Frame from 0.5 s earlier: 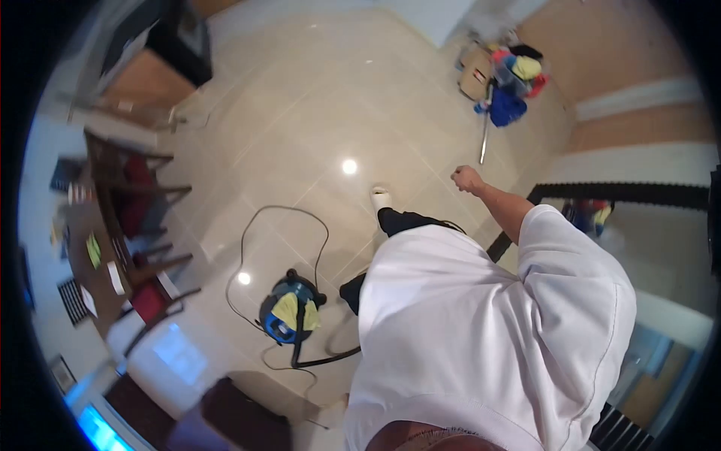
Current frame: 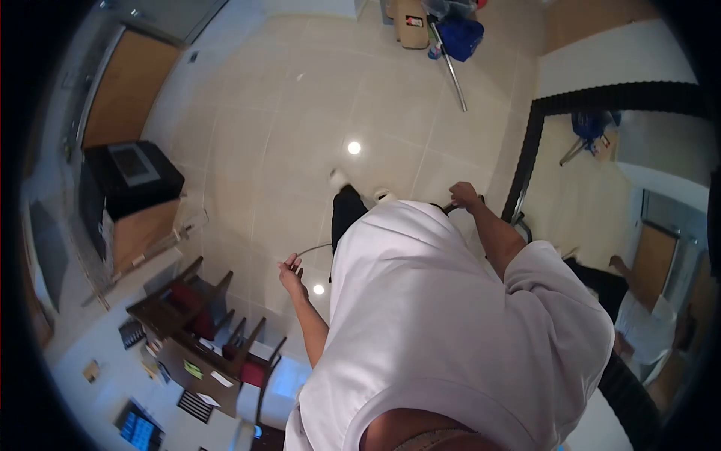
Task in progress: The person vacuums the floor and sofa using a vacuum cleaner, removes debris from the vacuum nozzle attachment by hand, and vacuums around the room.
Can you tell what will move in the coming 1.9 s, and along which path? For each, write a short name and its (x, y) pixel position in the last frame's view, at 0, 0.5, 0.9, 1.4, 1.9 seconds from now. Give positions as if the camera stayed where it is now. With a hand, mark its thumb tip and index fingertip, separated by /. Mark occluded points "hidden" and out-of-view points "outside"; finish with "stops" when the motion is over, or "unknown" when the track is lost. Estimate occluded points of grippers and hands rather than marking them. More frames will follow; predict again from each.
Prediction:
small white piece of debris: (282, 264) (300, 132) (324, 43) (343, 16) outside
left hand: (280, 258)/(294, 251) (284, 169)/(291, 174) (315, 30)/(322, 43) (343, 2)/(341, 10) outside
right hand: (447, 191)/(447, 191) (441, 137)/(440, 135) (442, 160)/(438, 162) (462, 70)/(454, 74) (450, 33)/(451, 38)

